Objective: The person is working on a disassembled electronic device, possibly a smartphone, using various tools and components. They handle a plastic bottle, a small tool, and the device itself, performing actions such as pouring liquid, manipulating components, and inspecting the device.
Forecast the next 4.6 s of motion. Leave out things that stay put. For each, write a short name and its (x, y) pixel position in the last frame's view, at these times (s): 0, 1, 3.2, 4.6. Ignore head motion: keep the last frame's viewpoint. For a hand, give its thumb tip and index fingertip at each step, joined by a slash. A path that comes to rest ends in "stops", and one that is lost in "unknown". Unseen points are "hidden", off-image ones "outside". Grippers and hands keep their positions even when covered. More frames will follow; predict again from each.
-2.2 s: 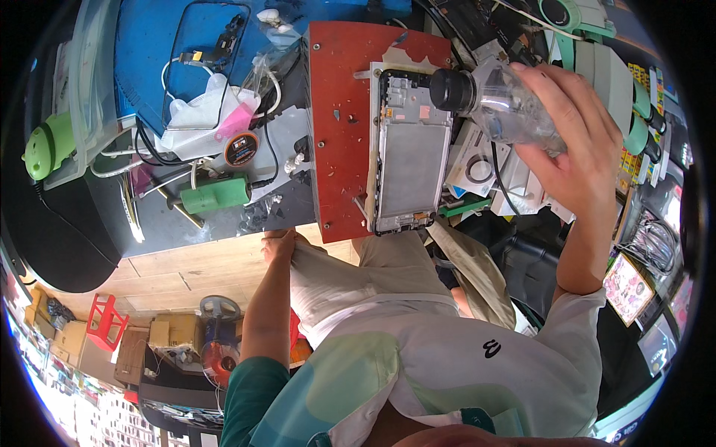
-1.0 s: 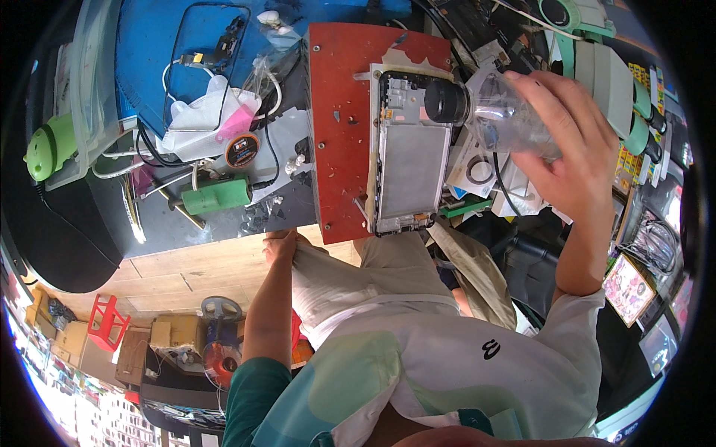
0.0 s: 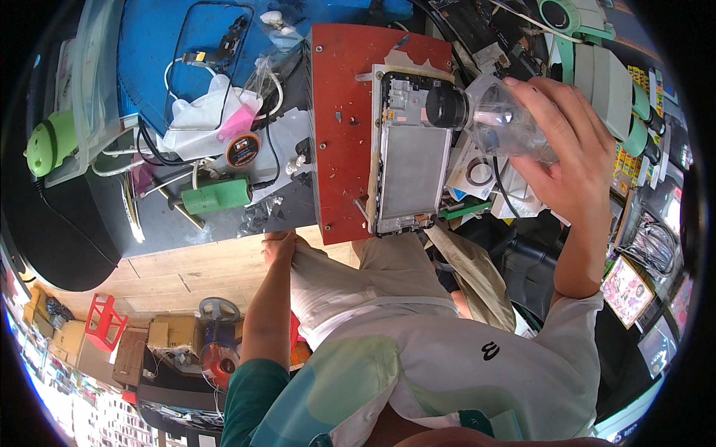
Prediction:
clear plastic bottle with black cap: (506, 118) (509, 121) (568, 175) (542, 189)
right hand: (529, 146)/(513, 88) (528, 148)/(516, 87) (532, 210)/(560, 125) (517, 220)/(539, 154)

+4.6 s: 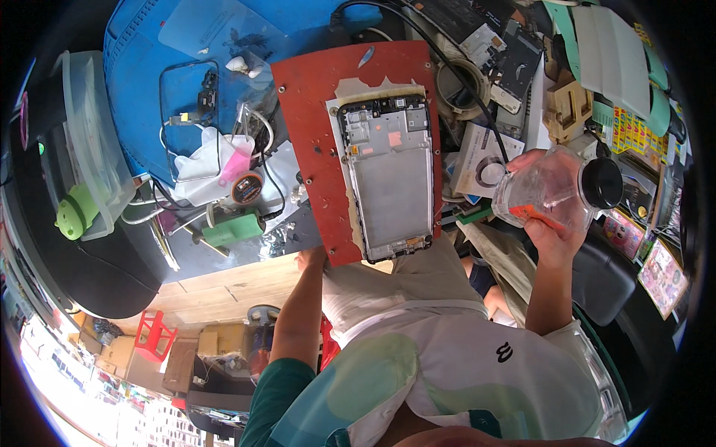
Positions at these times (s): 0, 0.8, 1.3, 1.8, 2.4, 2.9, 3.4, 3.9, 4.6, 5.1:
clear plastic bottle with black cap: (553, 191) (545, 183) (546, 170) (512, 122) (514, 119) (514, 120) (514, 118) (568, 146) (578, 180) (566, 187)
right hand: (524, 230)/(547, 150) (518, 224)/(536, 142) (523, 193)/(558, 130) (533, 146)/(520, 87) (533, 141)/(523, 83) (534, 141)/(522, 84) (534, 141)/(526, 83) (524, 171)/(571, 94) (563, 220)/(602, 129) (551, 222)/(593, 137)

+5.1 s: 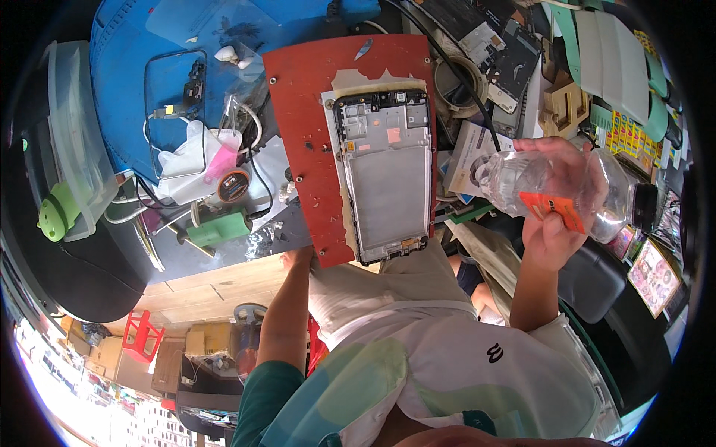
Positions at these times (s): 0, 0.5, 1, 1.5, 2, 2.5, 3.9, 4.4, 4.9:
clear plastic bottle with black cap: (565, 189) (556, 188) (556, 188) (555, 187) (566, 195) (568, 186) (564, 174) (563, 181) (559, 185)
right hand: (551, 224)/(592, 139) (540, 225)/(582, 139) (539, 225)/(580, 138) (539, 226)/(579, 136) (544, 229)/(585, 142) (552, 220)/(578, 137) (555, 210)/(573, 125) (550, 216)/(571, 134) (542, 218)/(568, 138)

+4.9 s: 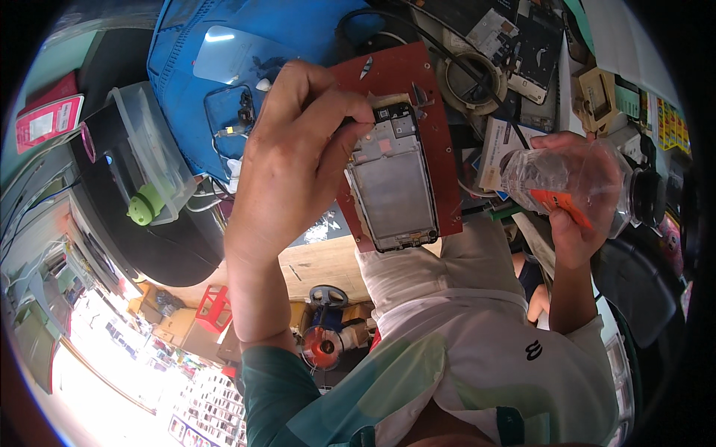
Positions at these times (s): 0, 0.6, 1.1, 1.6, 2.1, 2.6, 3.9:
clear plastic bottle with black cap: (575, 184) (576, 186) (575, 188) (563, 188) (547, 192) (559, 192) (483, 107)
small black phone component: hidden (374, 114) (275, 147) (323, 208) (341, 183) (325, 150) (327, 151)
left hand: (355, 127)/(359, 114) (368, 129)/(360, 109) (268, 158)/(268, 153) (324, 214)/(313, 206) (343, 188)/(333, 183) (332, 156)/(321, 145) (371, 225)/(375, 236)
right hand: (552, 221)/(588, 129) (556, 223)/(589, 130) (552, 224)/(588, 132) (544, 220)/(576, 119) (530, 225)/(555, 113) (542, 221)/(572, 123) (539, 141)/(481, 68)

